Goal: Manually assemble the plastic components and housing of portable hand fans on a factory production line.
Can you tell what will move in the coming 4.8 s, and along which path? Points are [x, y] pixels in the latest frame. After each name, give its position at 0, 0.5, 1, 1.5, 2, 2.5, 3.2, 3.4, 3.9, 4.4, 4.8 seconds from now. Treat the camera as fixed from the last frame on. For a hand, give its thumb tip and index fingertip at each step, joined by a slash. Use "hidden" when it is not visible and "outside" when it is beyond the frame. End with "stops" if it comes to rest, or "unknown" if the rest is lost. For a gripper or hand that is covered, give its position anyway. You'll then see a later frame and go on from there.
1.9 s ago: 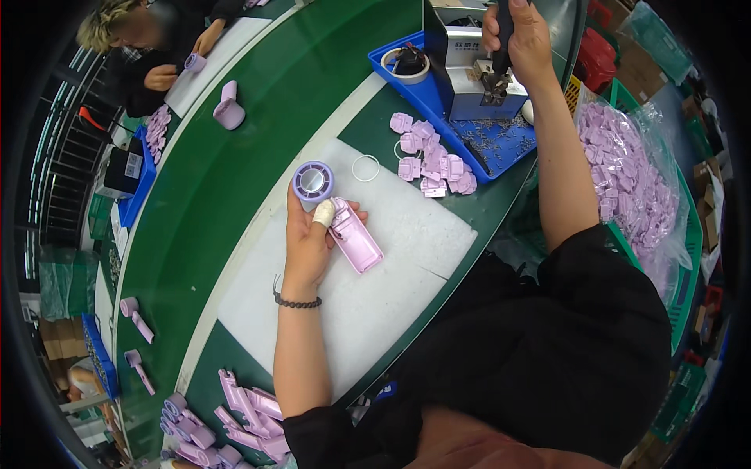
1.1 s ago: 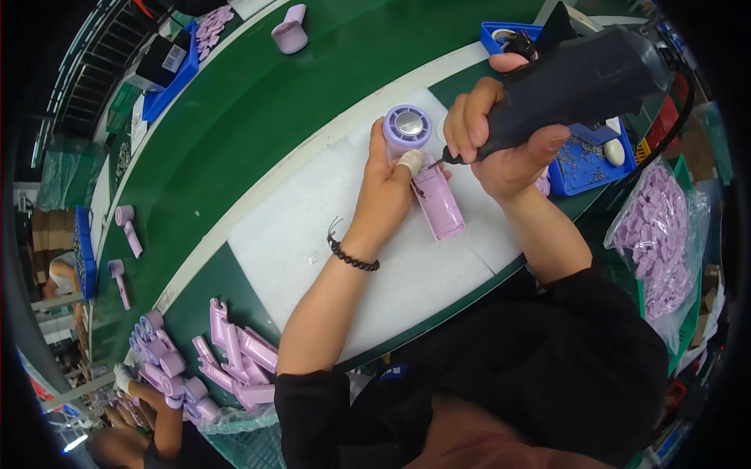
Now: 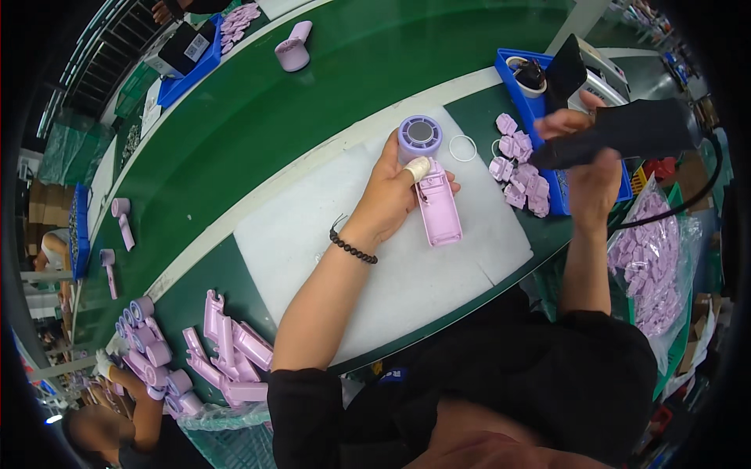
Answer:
pink hand fan with purple head: [431, 182] [400, 150] [262, 59] stops
black electric screwdriver: [616, 132] [655, 132] stops
round purple fan head with wires: hidden outside outside outside outside outside [374, 186] [363, 197] [388, 159] [392, 142] [381, 174]
pink handle shell: [214, 314] [214, 314] [214, 314] [214, 314] [214, 314] [214, 314] [219, 312] [220, 312] [234, 283] [365, 238] [362, 234]
left hand: [425, 167]/[413, 129] [386, 141]/[362, 111] [376, 144]/[382, 126] [380, 156]/[389, 147] [387, 168]/[399, 143] [390, 149]/[401, 135] [231, 292]/[220, 271] [235, 322]/[208, 306] [220, 288]/[195, 247] [338, 262]/[347, 234] [350, 261]/[346, 222]
right hand: [616, 155]/[587, 88] [441, 183]/[442, 202] [397, 38]/[389, 41] outside outside outside [405, 156]/[375, 122] [385, 186]/[368, 148] [389, 181]/[391, 127] [385, 178]/[391, 112] [377, 211]/[379, 141]

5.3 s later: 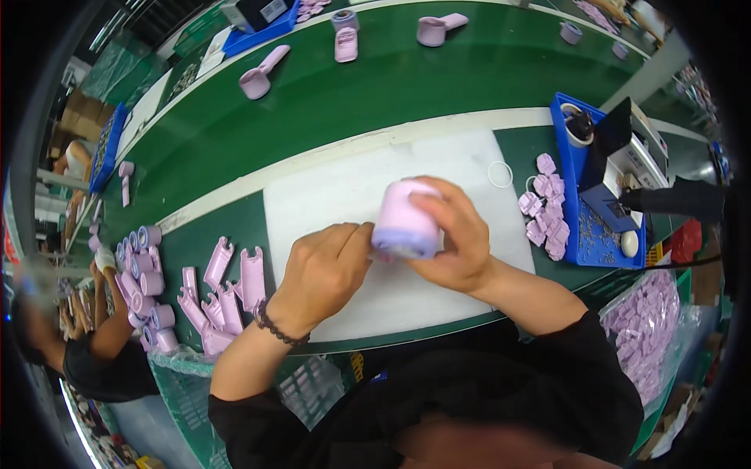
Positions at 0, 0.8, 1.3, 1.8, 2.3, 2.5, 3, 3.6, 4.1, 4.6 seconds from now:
black electric screwdriver: [678, 198] [678, 198] [678, 198] [678, 198] [678, 198] [678, 198] [678, 198] [678, 198] [693, 230] [683, 159]
round purple fan head with wires: [408, 219] [423, 202] [403, 188] [406, 190] [408, 191] [408, 190] [385, 197] [372, 199] stops
pink handle shell: [387, 236] [387, 260] [382, 250] [388, 251] [389, 248] [387, 249] [379, 268] [377, 267] stops
small pink hinge cover: hidden hidden hidden [531, 142] [389, 218] [387, 218] [384, 227] [381, 237] [373, 235] [373, 236]
left hand: [364, 253]/[372, 220] [370, 238]/[379, 209] [375, 239]/[387, 211] [375, 241]/[388, 214] [381, 247]/[386, 201] [381, 249]/[381, 194] [371, 237]/[362, 185] [373, 234]/[361, 184] [369, 226]/[369, 189] [366, 225]/[366, 189]
right hand: [399, 239]/[414, 187] [398, 237]/[417, 171] [519, 153]/[532, 131] [533, 157]/[543, 152] [413, 236]/[401, 218] [405, 230]/[389, 212] [390, 239]/[372, 210] [655, 261]/[676, 257] [684, 229]/[684, 186] [688, 157]/[677, 135]

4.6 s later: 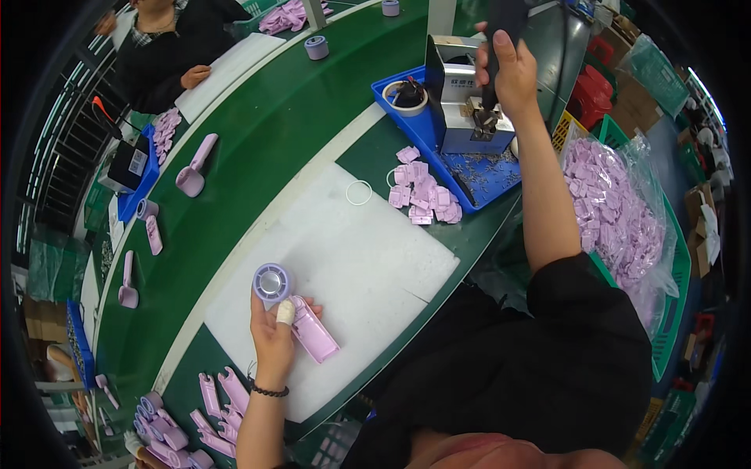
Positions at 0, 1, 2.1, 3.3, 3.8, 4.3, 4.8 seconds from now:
black electric screwdriver: [502, 41] [281, 266] [403, 207] [508, 98] stops
round purple fan head with wires: [272, 283] [207, 352] [223, 348] [165, 230] [143, 224] [139, 234] [125, 260]
pink handle shell: [313, 332] [249, 371] [266, 372] [195, 234] [163, 235] [158, 246] [146, 272]
small pink hinge cover: [299, 308] [308, 299] [312, 291] hidden hidden hidden hidden
pink handle shell: [209, 395] [209, 395] [209, 395] hidden hidden [188, 343] [233, 319]
left hand: [288, 304]/[273, 276] [293, 300]/[271, 264] [298, 291]/[280, 258] [224, 375]/[200, 347] [220, 383]/[213, 354] [192, 368]/[182, 337] [248, 350]/[248, 319]
right hand: [506, 35]/[487, 27] [358, 280]/[249, 246] [450, 228]/[352, 195] [238, 202]/[249, 200] [210, 222]/[208, 223] [205, 234]/[202, 234] [209, 240]/[206, 241]

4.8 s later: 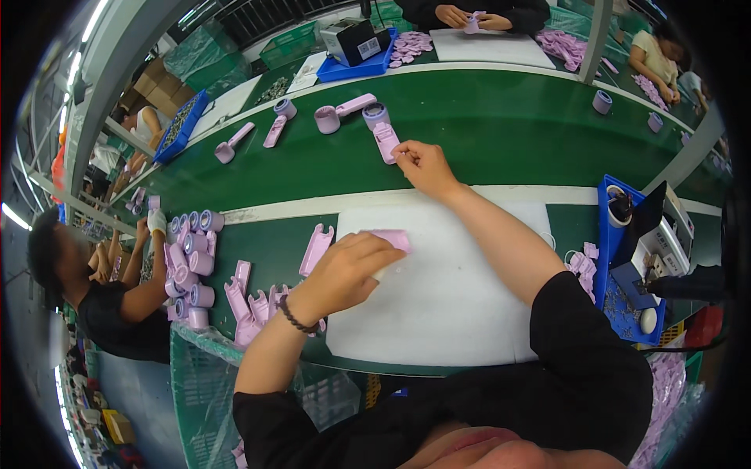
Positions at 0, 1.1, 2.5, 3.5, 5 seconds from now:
pink handle shell: [387, 242] [401, 266] [388, 256] [388, 252] [391, 245]
left hand: [364, 270]/[395, 251] [361, 273]/[385, 256] [368, 287]/[383, 271] [368, 280]/[388, 262] [355, 295]/[368, 269]

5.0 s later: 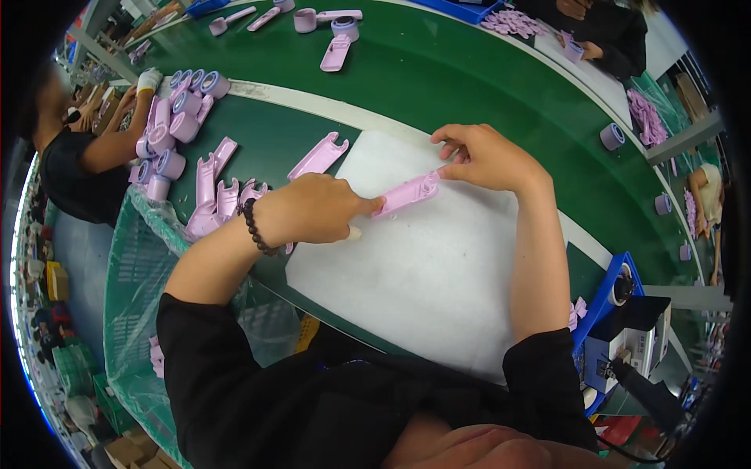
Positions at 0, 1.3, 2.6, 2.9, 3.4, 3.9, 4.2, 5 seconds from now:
pink handle shell: [406, 193] [405, 192] [365, 181] [368, 165] [378, 187] [393, 192] [393, 191] [383, 183]
thin white elastic strand: hidden hidden [392, 214] [392, 215] [408, 182] [414, 171] [414, 171] [400, 165]
left hand: [339, 228]/[366, 205] [348, 242]/[367, 206] [341, 216]/[359, 199] [345, 203]/[355, 197] [351, 215]/[358, 211] [376, 208]/[380, 182] [373, 207]/[382, 176] [364, 202]/[389, 145]
right hand: [448, 172]/[440, 149] [440, 164]/[440, 144] [384, 198]/[379, 191] [404, 212]/[395, 207] [420, 189]/[417, 188] [422, 169]/[419, 173] [420, 168]/[417, 173] [402, 162]/[396, 160]

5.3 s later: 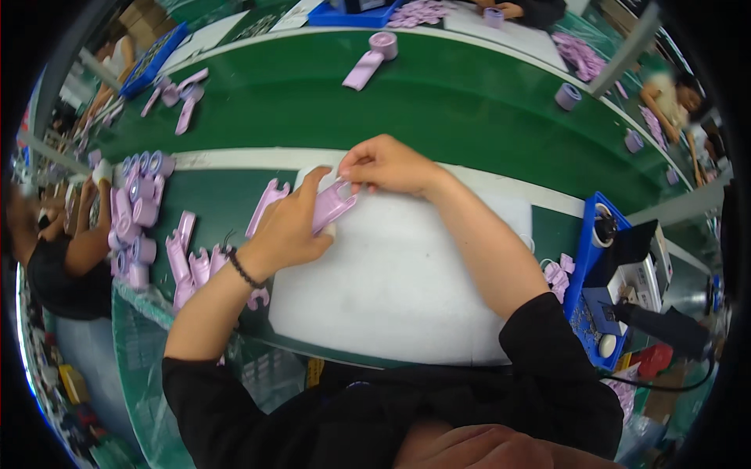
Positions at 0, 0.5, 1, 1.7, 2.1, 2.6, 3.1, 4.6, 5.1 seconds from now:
pink handle shell: [332, 204] [339, 198] [340, 197] [338, 192] [340, 196] [338, 191] [328, 182] [280, 170] [260, 162]
thin white elastic strand: [339, 179] [342, 173] [344, 173] [350, 167] [351, 173] [350, 167] [349, 158] [332, 172] [355, 186]
left hand: [319, 230]/[325, 170] [327, 219]/[332, 164] [324, 220]/[334, 171] [329, 211]/[335, 169] [332, 213]/[337, 170] [327, 211]/[334, 171] [325, 203]/[319, 157] [258, 190]/[280, 153] [243, 185]/[262, 146]
right hand: [346, 179]/[342, 179] [346, 169]/[346, 173] [347, 167]/[347, 174] [354, 162]/[353, 173] [357, 163]/[359, 175] [354, 162]/[361, 174] [361, 157]/[365, 168] [360, 186]/[359, 193] [359, 186]/[358, 192]

